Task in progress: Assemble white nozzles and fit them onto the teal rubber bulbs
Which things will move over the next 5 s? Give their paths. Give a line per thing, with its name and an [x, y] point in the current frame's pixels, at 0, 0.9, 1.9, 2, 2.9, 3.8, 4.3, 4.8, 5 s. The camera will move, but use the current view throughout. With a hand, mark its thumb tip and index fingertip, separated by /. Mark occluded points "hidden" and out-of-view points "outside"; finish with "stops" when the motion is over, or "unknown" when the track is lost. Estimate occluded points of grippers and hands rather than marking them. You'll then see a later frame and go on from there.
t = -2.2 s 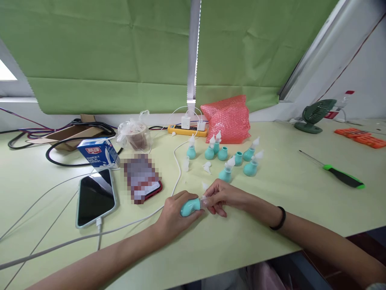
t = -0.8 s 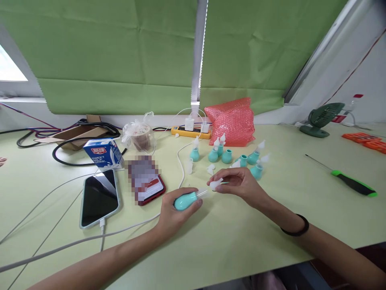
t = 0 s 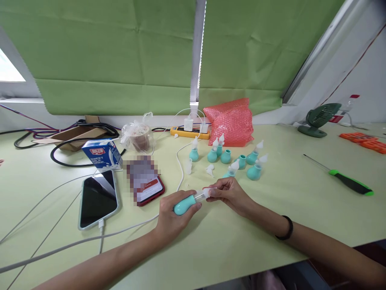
teal rubber bulb: [185, 205] [241, 128] [237, 151] stops
white nozzle tip: [207, 193] [264, 116] [243, 138] stops
clear nozzle base: [200, 197] [256, 119] [241, 143] stops
clear nozzle base: [189, 168] [189, 168] [189, 168] [189, 168] [201, 189] [201, 202] stops
left hand: [200, 203]/[197, 195] [195, 214]/[201, 195] [198, 210]/[205, 206] [199, 212]/[207, 211] [187, 199]/[198, 195] [198, 203]/[203, 198] stops
right hand: [210, 193]/[212, 193] [266, 114]/[267, 111] [209, 163]/[207, 165] [206, 171]/[206, 174] [208, 192]/[206, 189] [204, 207]/[202, 204] [203, 207]/[201, 204] [203, 206]/[200, 200] [203, 207]/[199, 200]

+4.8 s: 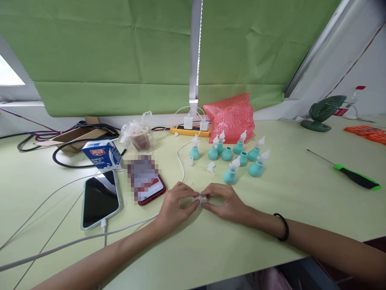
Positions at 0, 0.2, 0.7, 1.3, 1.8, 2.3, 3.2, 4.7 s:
teal rubber bulb: [243, 159] [243, 159] [243, 159] [243, 159] [243, 159] [243, 159] [243, 159] [242, 130]
clear nozzle base: [202, 199] [202, 199] [201, 199] [201, 198] [199, 199] [200, 199] [196, 200] [190, 185]
left hand: [199, 199]/[202, 197] [199, 200]/[203, 195] [195, 200]/[202, 193] [194, 203]/[201, 192] [200, 204]/[204, 194] [197, 202]/[202, 199] [204, 203]/[205, 199] [189, 179]/[195, 185]
right hand: [205, 204]/[201, 199] [204, 205]/[201, 198] [203, 206]/[201, 197] [203, 205]/[201, 197] [203, 204]/[202, 197] [204, 205]/[201, 199] [206, 205]/[204, 207] [253, 136]/[248, 135]

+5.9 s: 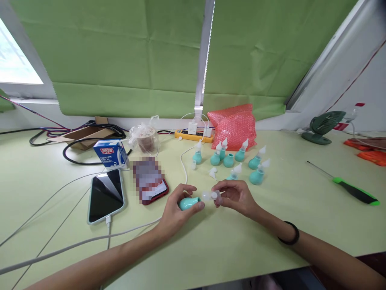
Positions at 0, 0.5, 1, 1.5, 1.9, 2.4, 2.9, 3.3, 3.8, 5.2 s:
teal rubber bulb: [189, 204] [191, 209] [191, 213] [188, 210] [186, 201] [183, 199] [183, 201] [186, 206] [187, 210] [245, 171]
white nozzle tip: [213, 172] [213, 172] [213, 172] [213, 172] [208, 180] [203, 188] [203, 186] [207, 201] [208, 205] [252, 158]
clear nozzle base: [209, 197] [206, 207] [204, 209] [203, 202] [199, 193] [195, 191] [195, 192] [199, 201] [200, 206] [250, 163]
left hand: [202, 204]/[197, 195] [206, 217]/[203, 212] [205, 215]/[202, 208] [204, 211]/[202, 201] [198, 199]/[198, 196] [196, 196]/[194, 196] [197, 197]/[196, 200] [202, 206]/[199, 201] [203, 211]/[202, 208] [198, 208]/[203, 201]
right hand: [215, 202]/[212, 193] [215, 211]/[206, 204] [209, 212]/[201, 212] [205, 183]/[201, 191] [211, 178]/[208, 179] [203, 192]/[198, 187] [207, 190]/[205, 183] [213, 203]/[205, 198] [213, 210]/[205, 207] [250, 154]/[252, 158]

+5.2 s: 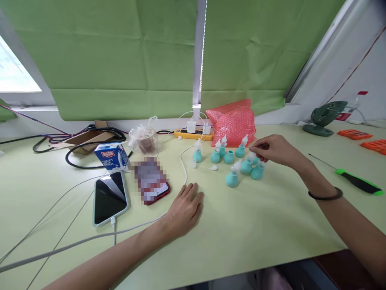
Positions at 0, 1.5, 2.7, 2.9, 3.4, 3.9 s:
clear nozzle base: [194, 164] [200, 191] [205, 200] stops
left hand: [201, 205]/[206, 198] [192, 200]/[201, 200] [201, 202]/[205, 199] stops
right hand: [251, 150]/[252, 154] [209, 194]/[194, 183] [201, 211]/[203, 199] [201, 207]/[202, 198] [201, 206]/[201, 198] [201, 211]/[201, 200]

